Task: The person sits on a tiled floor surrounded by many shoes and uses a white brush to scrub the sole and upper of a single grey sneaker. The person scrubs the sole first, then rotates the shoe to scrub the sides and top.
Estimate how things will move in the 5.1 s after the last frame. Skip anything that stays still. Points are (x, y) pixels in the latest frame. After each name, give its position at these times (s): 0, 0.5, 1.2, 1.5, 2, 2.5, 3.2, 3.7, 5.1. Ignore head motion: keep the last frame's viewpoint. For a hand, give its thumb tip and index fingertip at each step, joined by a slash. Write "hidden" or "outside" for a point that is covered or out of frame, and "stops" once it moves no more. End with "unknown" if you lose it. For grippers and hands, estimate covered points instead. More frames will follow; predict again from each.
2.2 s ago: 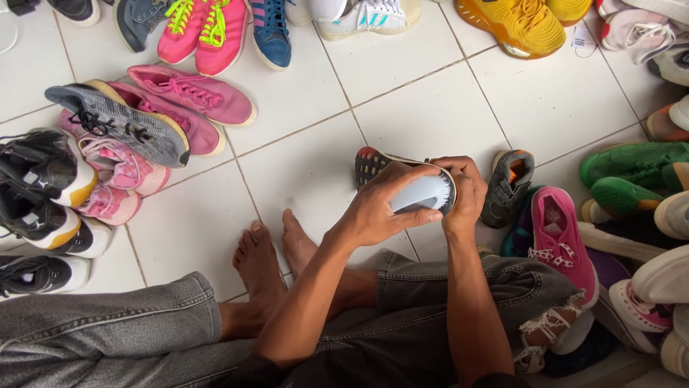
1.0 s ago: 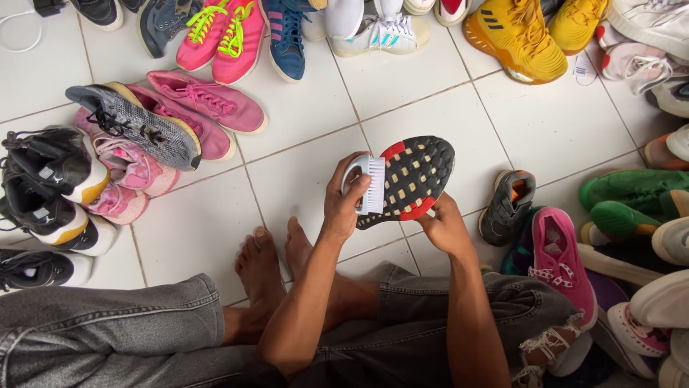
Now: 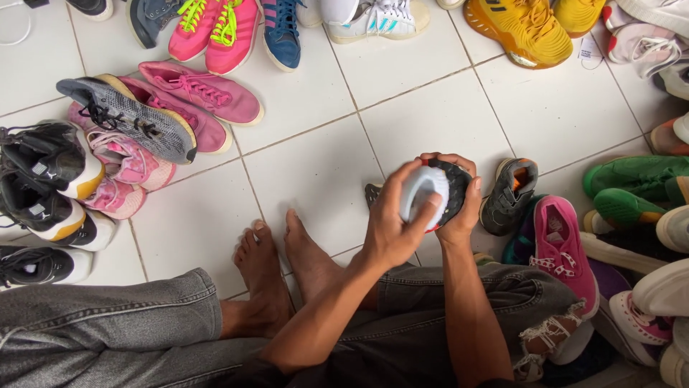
white scrub brush: (424, 195) (411, 199) (434, 213) (405, 199) (417, 198) (429, 199) (427, 199) (420, 193) (416, 204)
grey knit sneaker with black and red sole: (439, 192) (433, 195) (424, 184) (435, 190) (437, 194) (423, 198) (422, 195) (436, 204) (435, 193)
left hand: (438, 199)/(419, 162) (419, 199)/(398, 168) (449, 221)/(432, 182) (413, 200)/(397, 168) (435, 203)/(417, 164) (453, 211)/(438, 167) (460, 210)/(446, 162) (442, 205)/(430, 162) (433, 210)/(418, 171)
right hand: (482, 180)/(442, 156) (488, 182)/(445, 158) (493, 175)/(456, 152) (488, 173)/(451, 151) (473, 178)/(436, 158) (468, 185)/(430, 165) (462, 184)/(413, 164) (467, 186)/(421, 166) (485, 178)/(442, 156)

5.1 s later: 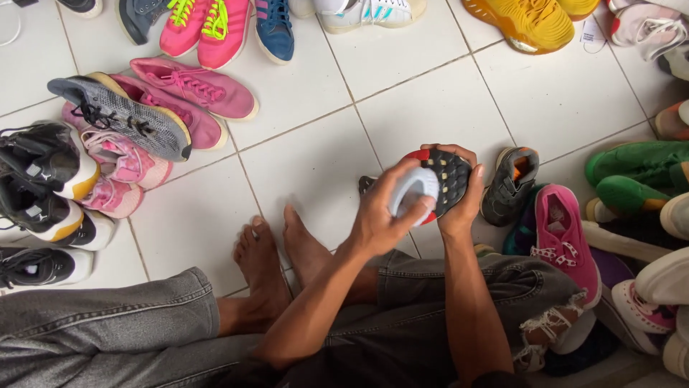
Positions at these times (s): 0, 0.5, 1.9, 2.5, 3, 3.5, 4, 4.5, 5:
white scrub brush: (415, 195) (409, 196) (384, 187) (419, 187) (398, 180) (391, 175) (422, 187) (426, 161) (438, 182)
left hand: (432, 201)/(416, 161) (421, 202)/(407, 166) (394, 185)/(373, 155) (439, 190)/(424, 157) (409, 178)/(396, 149) (404, 177)/(389, 149) (440, 192)/(429, 159) (442, 168)/(436, 133) (450, 197)/(457, 178)
right hand: (485, 167)/(442, 146) (496, 160)/(454, 139) (475, 164)/(435, 143) (471, 169)/(432, 146) (473, 169)/(436, 146) (467, 170)/(430, 148) (465, 170)/(428, 149) (466, 170)/(438, 150) (475, 164)/(435, 145)

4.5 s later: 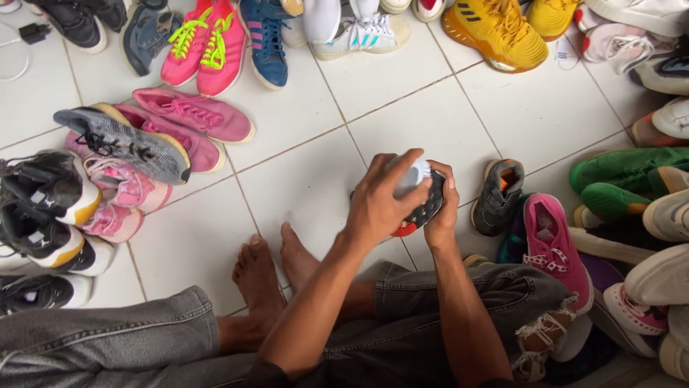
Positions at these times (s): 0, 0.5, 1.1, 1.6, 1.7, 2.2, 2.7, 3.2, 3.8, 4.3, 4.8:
white scrub brush: (412, 178) (425, 197) (418, 187) (411, 197) (396, 188) (367, 205) (367, 205) (381, 204) (411, 198) (392, 200) (368, 206)
grey knit sneaker with black and red sole: (420, 203) (418, 197) (423, 201) (426, 196) (419, 198) (412, 199) stops
left hand: (427, 183)/(420, 151) (437, 210)/(442, 192) (431, 193)/(435, 176) (418, 193)/(420, 178) (398, 174)/(401, 159) (377, 191)/(362, 178) (379, 191)/(362, 176) (392, 188)/(375, 170) (433, 201)/(416, 171) (413, 198)/(395, 172) (381, 200)/(364, 184)
right hand: (451, 184)/(425, 167) (459, 179)/(422, 162) (459, 175)/(425, 161) (465, 175)/(429, 158) (463, 174)/(427, 157) (458, 177)/(421, 161) (450, 182)/(415, 164) (448, 184)/(415, 165) (436, 190)/(401, 172) (444, 187)/(410, 169) (458, 177)/(424, 159)

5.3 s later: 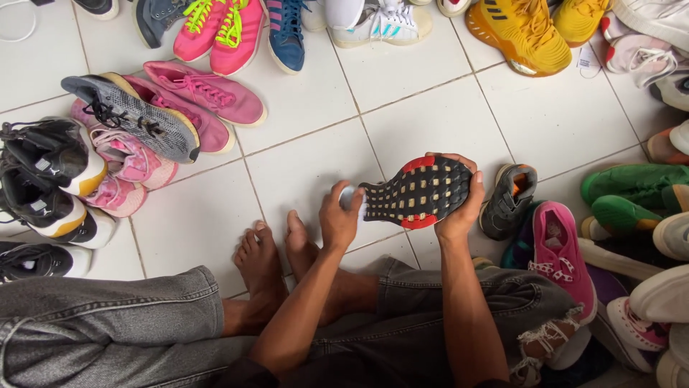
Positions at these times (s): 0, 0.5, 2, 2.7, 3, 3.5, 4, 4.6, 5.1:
white scrub brush: (353, 202) (359, 202) (425, 201) (395, 194) (383, 190) (385, 199) (385, 206) (401, 214) (390, 202)
left hand: (362, 192)/(347, 183) (369, 191)/(354, 182) (445, 205)/(430, 175) (414, 187)/(397, 162) (398, 181)/(382, 160) (405, 181)/(390, 165) (401, 190)/(398, 175) (421, 201)/(422, 178) (407, 190)/(403, 172)
right hand: (480, 173)/(445, 153) (483, 170)/(448, 152) (462, 185)/(428, 163) (454, 189)/(420, 167) (459, 186)/(424, 167) (465, 173)/(430, 175) (443, 192)/(425, 194) (456, 181)/(437, 197) (480, 174)/(461, 189)

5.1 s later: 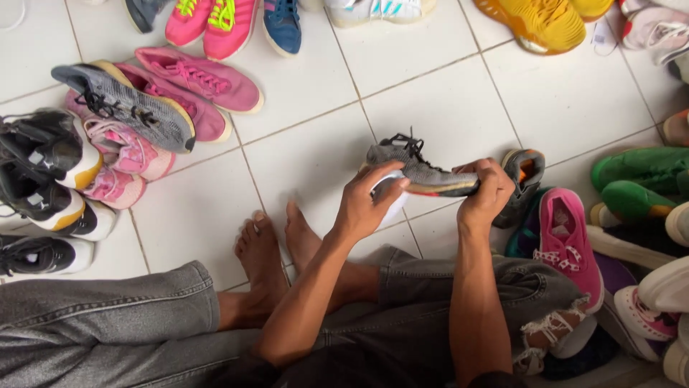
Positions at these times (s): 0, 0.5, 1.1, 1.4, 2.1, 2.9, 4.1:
white scrub brush: (389, 194) (364, 179) (372, 180) (363, 175) (387, 198) (406, 191) (427, 202)
grey knit sneaker with black and red sole: (422, 172) (418, 174) (423, 174) (422, 172) (419, 175) (426, 183) (407, 183)
left hand: (406, 182)/(402, 163) (377, 166)/(369, 155) (385, 172)/(377, 157) (376, 168)/(367, 155) (400, 180)/(400, 161) (419, 185)/(415, 159) (449, 202)/(431, 169)
right hand: (482, 163)/(462, 180) (473, 167)/(456, 186) (481, 166)/(463, 183) (484, 164)/(465, 181) (474, 169)/(455, 184) (467, 172)/(451, 168) (449, 187)/(430, 135)

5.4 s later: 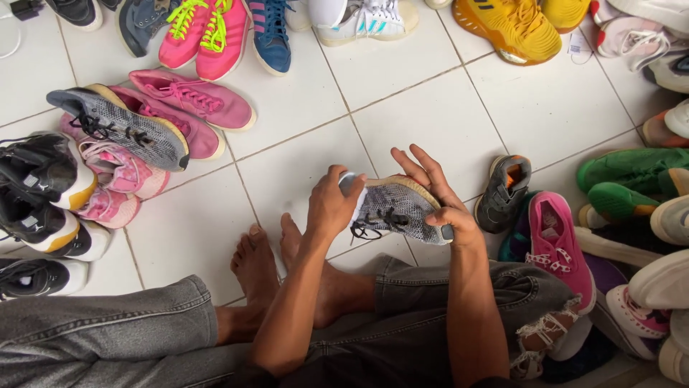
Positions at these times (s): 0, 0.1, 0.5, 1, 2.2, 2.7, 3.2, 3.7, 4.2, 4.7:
white scrub brush: (352, 194) (366, 197) (376, 197) (366, 200) (376, 179) (364, 185) (375, 194) (354, 186) (371, 188) (361, 185)
grey knit sneaker with black and red sole: (398, 208) (404, 211) (406, 209) (405, 213) (417, 167) (405, 172) (400, 177) (390, 177) (403, 175) (395, 180)
left hand: (364, 177)/(347, 174) (382, 181)/(364, 169) (383, 177)/(371, 164) (377, 179)/(363, 171) (387, 176)/(366, 143) (373, 180)/(355, 153) (389, 192)/(385, 162) (368, 178)/(358, 155) (384, 181)/(377, 154) (378, 180)/(362, 148)
right hand: (430, 230)/(410, 145) (431, 232)/(409, 147) (426, 226)/(404, 149) (423, 162)/(390, 162) (395, 200)/(436, 151) (388, 201)/(424, 156) (402, 207)/(414, 154) (402, 207)/(405, 157) (403, 204)/(420, 151) (411, 207)/(402, 151)

